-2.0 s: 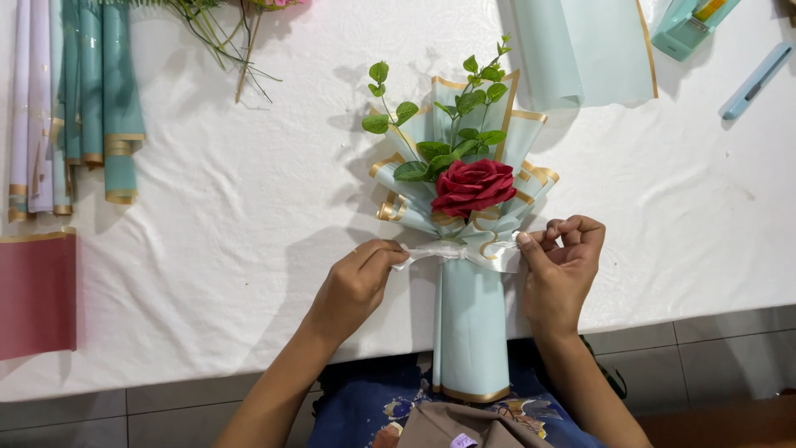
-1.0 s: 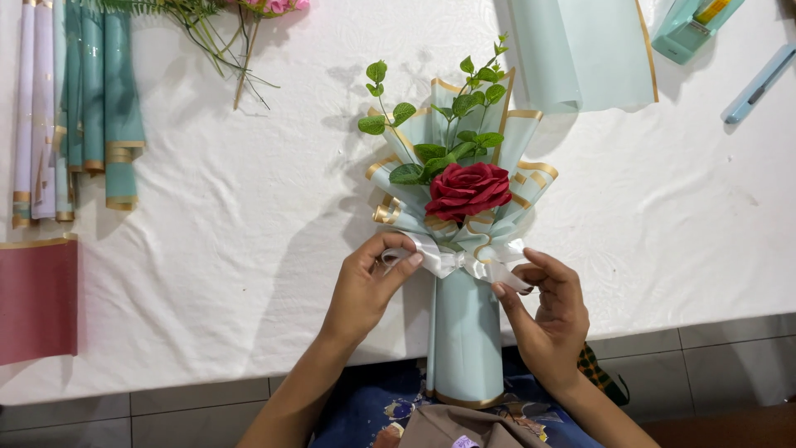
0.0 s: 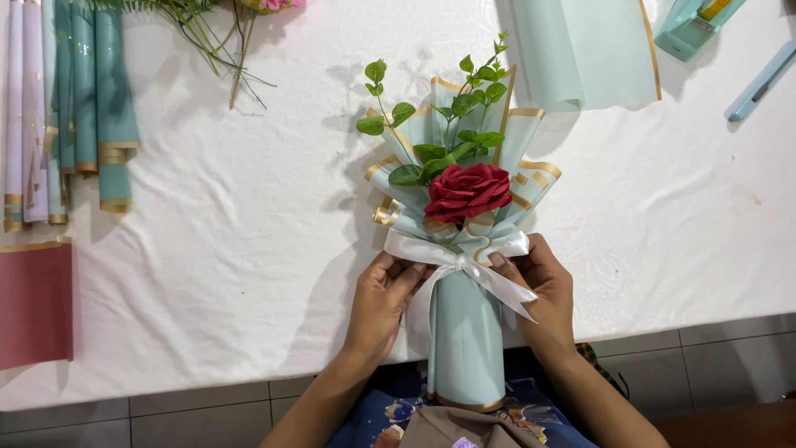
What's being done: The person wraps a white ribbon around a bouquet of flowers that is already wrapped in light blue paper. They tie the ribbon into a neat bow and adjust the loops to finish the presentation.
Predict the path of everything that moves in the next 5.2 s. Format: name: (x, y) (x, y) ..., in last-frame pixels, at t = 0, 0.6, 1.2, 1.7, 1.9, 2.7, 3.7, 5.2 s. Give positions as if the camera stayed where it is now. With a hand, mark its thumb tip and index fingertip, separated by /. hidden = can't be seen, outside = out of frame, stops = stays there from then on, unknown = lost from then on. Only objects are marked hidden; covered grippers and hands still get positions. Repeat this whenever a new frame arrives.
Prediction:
red rose bouquet in light blue paper: (465, 229) (463, 228) (438, 235) stops
white satin ribbon: (461, 261) (457, 260) (437, 270) (437, 268) (437, 267) stops
left hand: (424, 260)/(423, 247) (434, 254)/(430, 243) (414, 278)/(414, 264) (417, 275)/(416, 267) (415, 274)/(417, 265) (407, 274)/(368, 254) (402, 278)/(331, 247) (390, 275)/(337, 248)
right hand: (494, 252)/(496, 252) (495, 250)/(496, 248) (479, 258)/(477, 262) (463, 257)/(467, 255) (462, 263)/(467, 259) (477, 253)/(471, 261) (461, 264)/(466, 260) (503, 244)/(509, 248)

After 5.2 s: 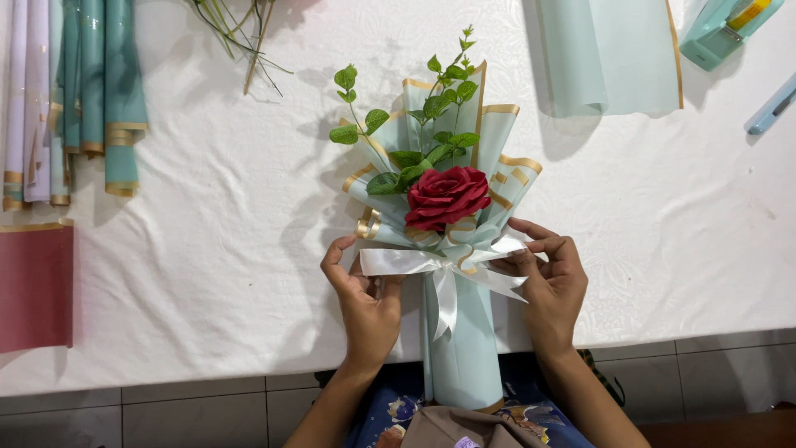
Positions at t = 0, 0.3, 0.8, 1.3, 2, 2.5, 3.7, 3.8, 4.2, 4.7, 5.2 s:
left hand: (403, 272)/(351, 242) (408, 277)/(356, 247) (424, 270)/(425, 278) (428, 271)/(431, 282) (430, 270)/(431, 285) (429, 259)/(435, 272) (446, 307)/(451, 307) (440, 268)/(448, 275) (440, 278)/(442, 260) (402, 269)/(396, 242) (410, 241)/(404, 239)
right hand: (522, 247)/(527, 251) (502, 250)/(521, 234) (503, 249)/(503, 250) (504, 251)/(515, 237) (491, 241)/(485, 240) (506, 248)/(502, 262) (521, 289)/(507, 290) (504, 279)/(499, 286) (489, 287)/(492, 307) (495, 283)/(500, 305) (496, 290)/(498, 309)

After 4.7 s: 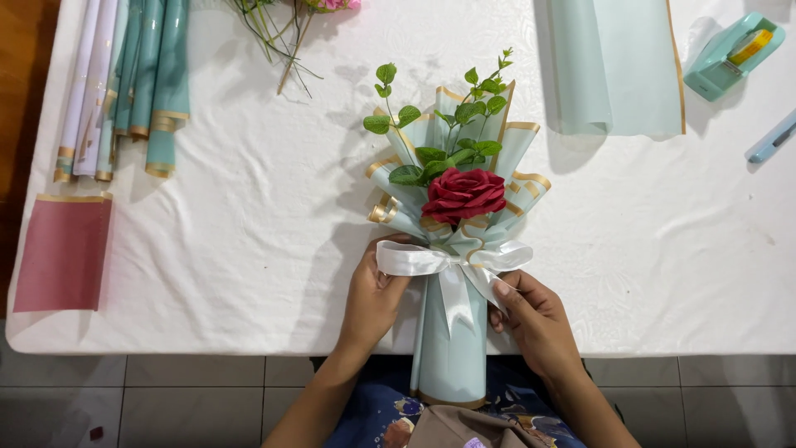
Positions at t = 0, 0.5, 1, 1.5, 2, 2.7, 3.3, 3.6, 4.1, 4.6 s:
white satin ribbon: (456, 261) (454, 259) (456, 258) (454, 256) (458, 256) (469, 261) (467, 263) (467, 270) (466, 279) (462, 269)
left hand: (412, 264)/(408, 239) (422, 236)/(416, 235) (420, 241)/(412, 244) (416, 237)/(408, 247) (422, 239)/(418, 247) (459, 309)/(447, 278) (468, 302)/(458, 276) (448, 313)/(447, 304) (442, 324)/(436, 304) (431, 308)/(455, 276)
right hand: (499, 284)/(503, 306) (499, 290)/(501, 309) (519, 302)/(521, 321) (558, 323)/(574, 350) (521, 302)/(530, 286) (500, 292)/(509, 262) (485, 284)/(493, 255) (545, 260)/(513, 244) (521, 263)/(524, 255) (504, 264)/(500, 269)

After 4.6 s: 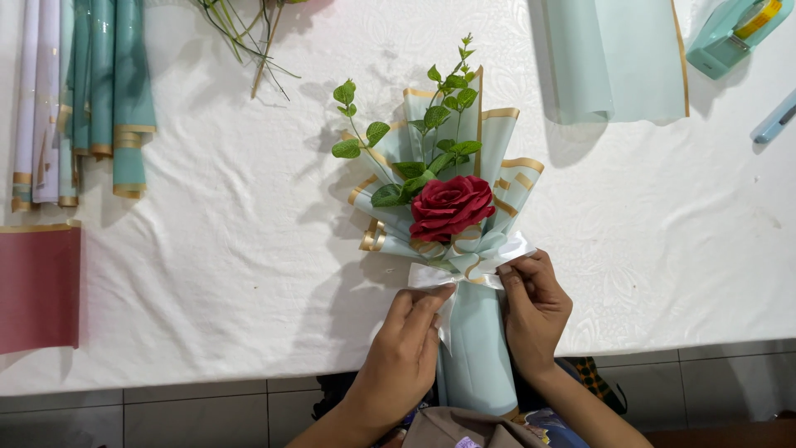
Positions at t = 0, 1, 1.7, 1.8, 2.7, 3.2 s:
left hand: (430, 323)/(453, 287) (383, 364)/(453, 279) (391, 315)/(400, 308) (406, 299)/(409, 282) (433, 298)/(411, 289) (426, 304)/(410, 297)
right hand: (504, 267)/(500, 274) (515, 258)/(504, 256) (551, 286)/(552, 283) (529, 273)/(525, 255) (503, 266)/(496, 270) (503, 258)/(495, 266)

